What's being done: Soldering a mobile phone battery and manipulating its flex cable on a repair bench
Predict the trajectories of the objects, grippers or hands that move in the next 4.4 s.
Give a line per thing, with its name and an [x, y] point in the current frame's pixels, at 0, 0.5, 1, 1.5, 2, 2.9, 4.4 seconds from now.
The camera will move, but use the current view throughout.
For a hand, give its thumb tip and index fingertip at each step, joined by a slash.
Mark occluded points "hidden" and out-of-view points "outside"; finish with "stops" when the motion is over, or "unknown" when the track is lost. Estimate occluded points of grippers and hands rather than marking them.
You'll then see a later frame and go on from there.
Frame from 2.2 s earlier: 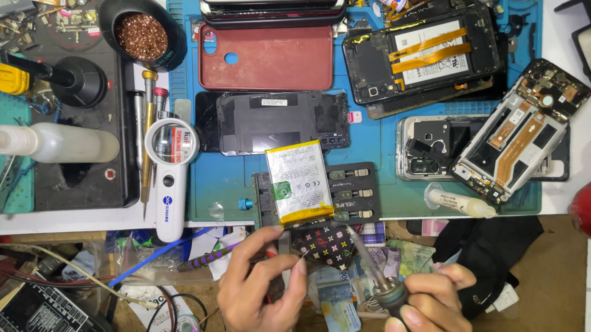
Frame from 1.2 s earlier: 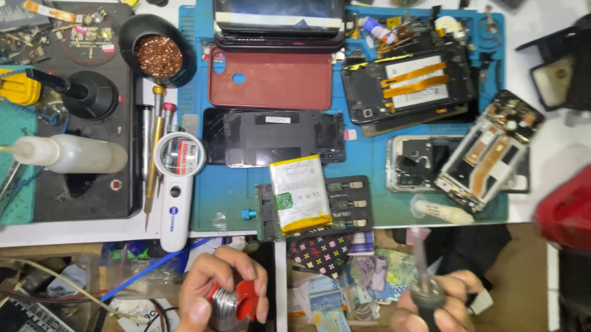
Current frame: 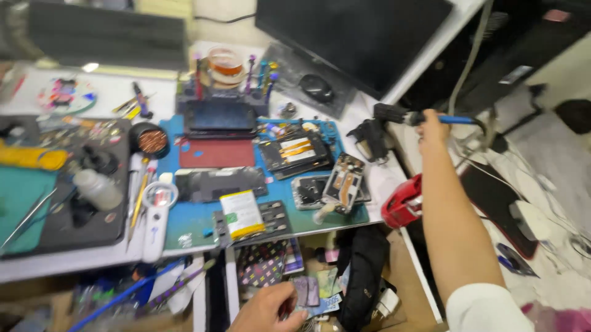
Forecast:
silver phone battery with yellow tape: [242, 214] [242, 214] [242, 214] [242, 214] [242, 214] [242, 216] [279, 272]
soldering iron: [438, 118] [417, 119] stops
red spool of solder wire: [287, 305] [280, 301] [142, 312] [16, 228] outside outside outside
left hand: [306, 308]/[286, 309] [294, 308]/[283, 303] [149, 291]/[103, 269] [45, 238]/[4, 216] [31, 242]/outside [222, 199]/[252, 200] [275, 280]/[267, 294]
right hand: [428, 108]/[432, 118] [429, 145]/[430, 149] [302, 260]/[305, 256] [316, 249]/[315, 253] [315, 251]/[322, 245] [295, 256]/[294, 231] [290, 276]/[274, 282]

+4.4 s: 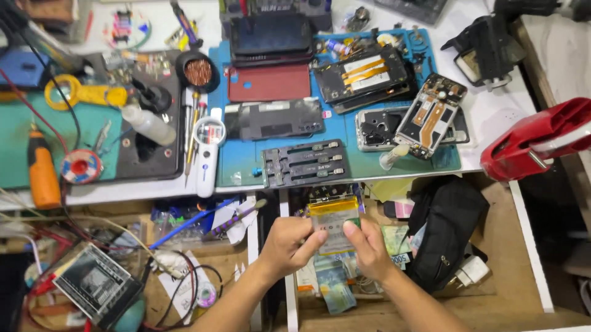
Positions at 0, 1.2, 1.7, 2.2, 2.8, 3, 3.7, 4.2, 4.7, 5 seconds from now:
silver phone battery with yellow tape: [334, 224] [334, 242] [334, 240] [334, 221] [336, 235] [333, 235] [330, 239] [329, 240] stops
left hand: [326, 234]/[318, 247] [315, 233]/[302, 248] [317, 236]/[301, 251] [319, 230]/[313, 235] [320, 236]/[314, 235] [318, 236]/[315, 237] [316, 237]/[316, 237] [311, 239]/[315, 243] stops
right hand: [346, 230]/[329, 233] [345, 238]/[330, 245] [346, 240]/[332, 249] [326, 225]/[322, 218] [317, 237]/[320, 244] [316, 238]/[318, 244] [324, 239]/[318, 230] stops

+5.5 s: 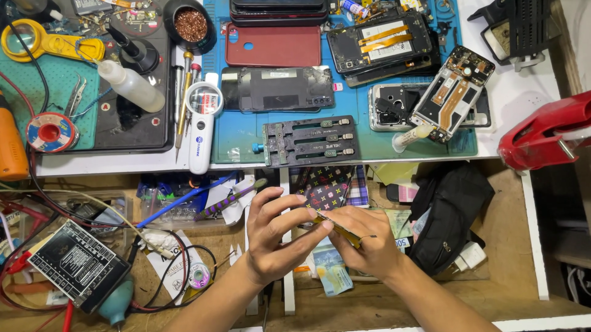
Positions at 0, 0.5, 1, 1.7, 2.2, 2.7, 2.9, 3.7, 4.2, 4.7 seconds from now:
left hand: [321, 221]/[329, 228] [328, 225]/[323, 233] [314, 225]/[308, 224] [300, 210]/[291, 215] [325, 208]/[324, 211] [323, 210]/[320, 212] [321, 206]/[315, 208] [317, 204]/[314, 206] [303, 203]/[304, 182] [319, 213]/[320, 199]
right hand: [327, 227]/[323, 213] [328, 231]/[322, 216] [331, 226]/[325, 220] [334, 221]/[324, 214] [328, 220]/[319, 227] [328, 220]/[318, 226] [329, 222]/[320, 229] [332, 218]/[323, 228] [329, 218]/[318, 225] [328, 227]/[317, 228]

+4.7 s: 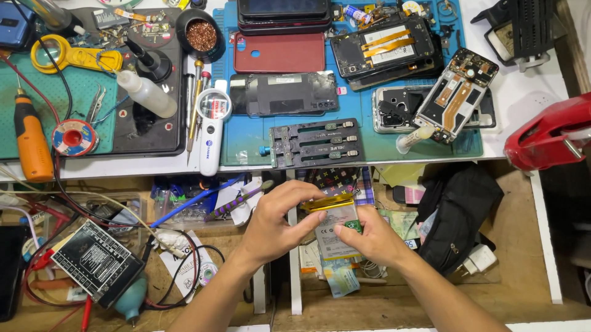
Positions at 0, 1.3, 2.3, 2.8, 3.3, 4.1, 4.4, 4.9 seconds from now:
left hand: [324, 211]/[325, 197] [317, 207]/[318, 203] [322, 216]/[322, 207] [316, 207]/[316, 208] [314, 210]/[315, 210] [316, 210]/[317, 211] [318, 211]/[318, 212] [319, 214]/[319, 201]
right hand: [334, 225]/[323, 226] [328, 221]/[323, 213] [333, 217]/[327, 205] [330, 218]/[328, 207] [331, 222]/[329, 216] [328, 226]/[331, 216] [331, 226]/[335, 219] [332, 225]/[337, 221]

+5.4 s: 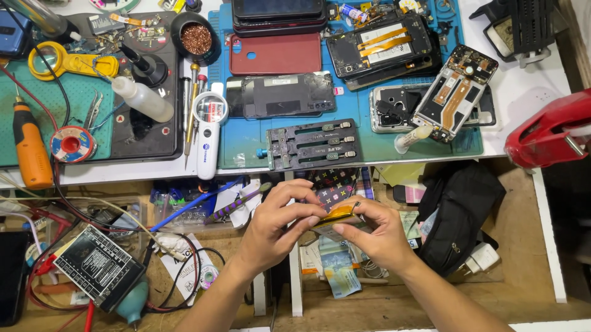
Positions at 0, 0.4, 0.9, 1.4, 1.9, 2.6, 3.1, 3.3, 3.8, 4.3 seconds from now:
silver phone battery with yellow tape: [337, 219] [337, 217] [336, 216] [336, 219] [331, 219] [350, 216] stops
left hand: [318, 215]/[326, 213] [322, 221]/[324, 217] [321, 219]/[319, 216] [320, 217]/[319, 217] [324, 222]/[322, 216] [322, 230]/[330, 222] [327, 229]/[329, 215] [328, 229]/[308, 219] [326, 222]/[326, 230] [333, 238]/[326, 240]
right hand: [333, 225]/[336, 219] [332, 223]/[337, 219] [331, 224]/[337, 218] [330, 226]/[341, 213] [330, 225]/[339, 213] [347, 235]/[347, 234] [348, 234]/[346, 240] [351, 235]/[346, 241] [352, 232]/[354, 228] [350, 225]/[344, 230]

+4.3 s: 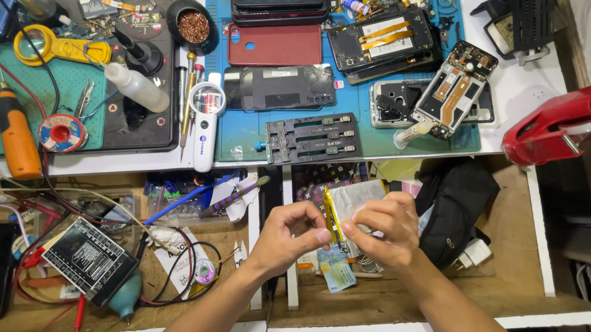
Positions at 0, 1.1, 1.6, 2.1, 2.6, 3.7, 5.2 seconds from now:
silver phone battery with yellow tape: [354, 208] [352, 204] [354, 204] [353, 200] [348, 198] [334, 213] [337, 232]
left hand: [332, 232]/[324, 234] [339, 235]/[332, 225] [340, 236]/[336, 228] [340, 233]/[336, 235] [332, 228]/[329, 228] [302, 208]/[311, 198] [324, 233]/[323, 223]
right hand: [350, 219]/[343, 224] [355, 220]/[350, 216] [347, 218]/[345, 216] [345, 220]/[343, 215] [352, 207]/[348, 206] [334, 218]/[333, 202] [336, 228]/[328, 223]

